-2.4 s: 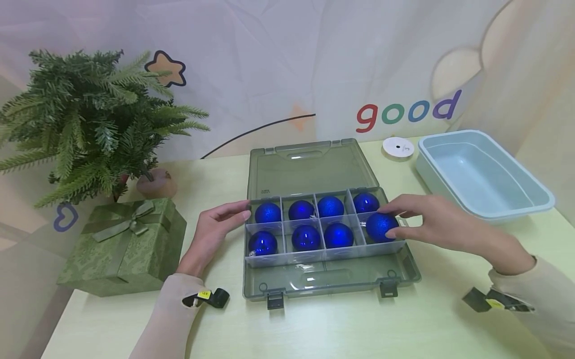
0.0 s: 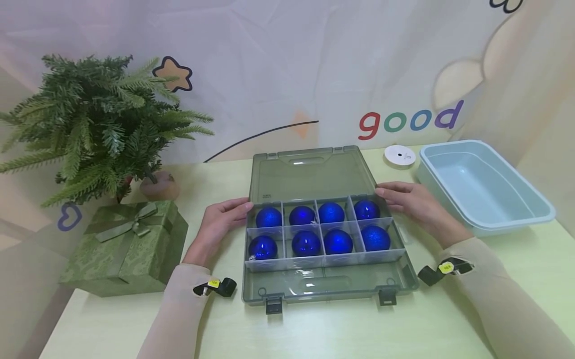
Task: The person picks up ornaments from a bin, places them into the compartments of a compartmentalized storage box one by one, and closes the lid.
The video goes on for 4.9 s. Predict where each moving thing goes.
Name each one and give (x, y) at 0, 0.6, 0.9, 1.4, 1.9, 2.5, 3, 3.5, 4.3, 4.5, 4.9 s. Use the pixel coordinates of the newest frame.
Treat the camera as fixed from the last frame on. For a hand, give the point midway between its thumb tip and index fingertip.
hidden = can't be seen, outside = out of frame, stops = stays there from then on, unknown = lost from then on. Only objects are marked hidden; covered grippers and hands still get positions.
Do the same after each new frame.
translucent gray compartment box with hinged lid: (323, 233) (323, 232) (323, 230) (323, 226) (324, 224) (323, 227) (324, 234) (325, 242) stops
right hand: (374, 188) (373, 187) (374, 186) (374, 183) (375, 184) (376, 186) (378, 183) (384, 191) (384, 192) (383, 193) (381, 197)

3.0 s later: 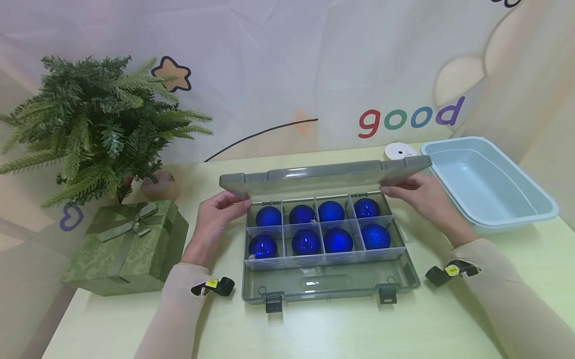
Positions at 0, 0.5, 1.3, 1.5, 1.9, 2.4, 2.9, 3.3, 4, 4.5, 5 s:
blue ball ornament: (376, 236) (376, 236) (376, 236) (376, 236) (376, 236) (376, 236) (376, 236) (376, 236) (365, 207) stops
translucent gray compartment box with hinged lid: (323, 232) (325, 241) (326, 243) (326, 244) (326, 245) (326, 246) (326, 246) (326, 246) (320, 216) stops
left hand: (254, 199) (250, 202) (252, 202) (253, 203) (254, 205) (255, 206) (253, 213) (253, 222) (255, 197) (253, 197) (252, 218)
right hand: (378, 181) (384, 189) (384, 190) (383, 192) (381, 195) (381, 197) (385, 204) (388, 207) (377, 182) (381, 183) (389, 202)

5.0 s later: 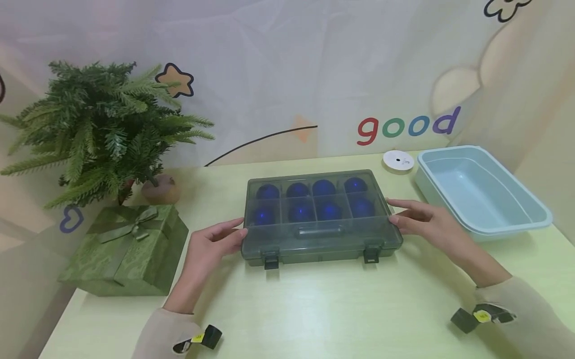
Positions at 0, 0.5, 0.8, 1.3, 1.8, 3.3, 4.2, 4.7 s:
blue ball ornament: (363, 207) (361, 204) (357, 190) (353, 177) stops
translucent gray compartment box with hinged lid: (318, 216) (317, 212) (317, 199) (314, 186) stops
left hand: (251, 222) (253, 220) (256, 207) (256, 192) (255, 191) (255, 201) stops
right hand: (386, 208) (383, 206) (379, 193) (373, 180) (372, 179) (373, 195) (362, 211) (358, 211)

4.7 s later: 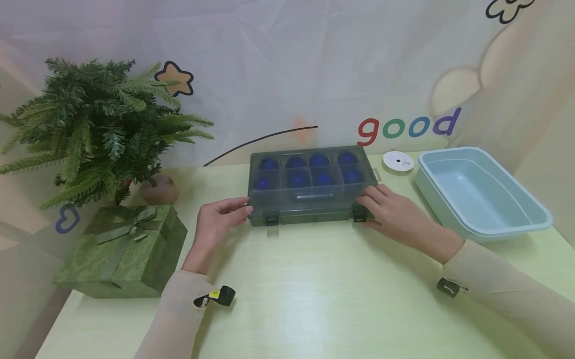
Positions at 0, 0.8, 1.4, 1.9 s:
right hand: (359, 212) (359, 207) (360, 206) (371, 186)

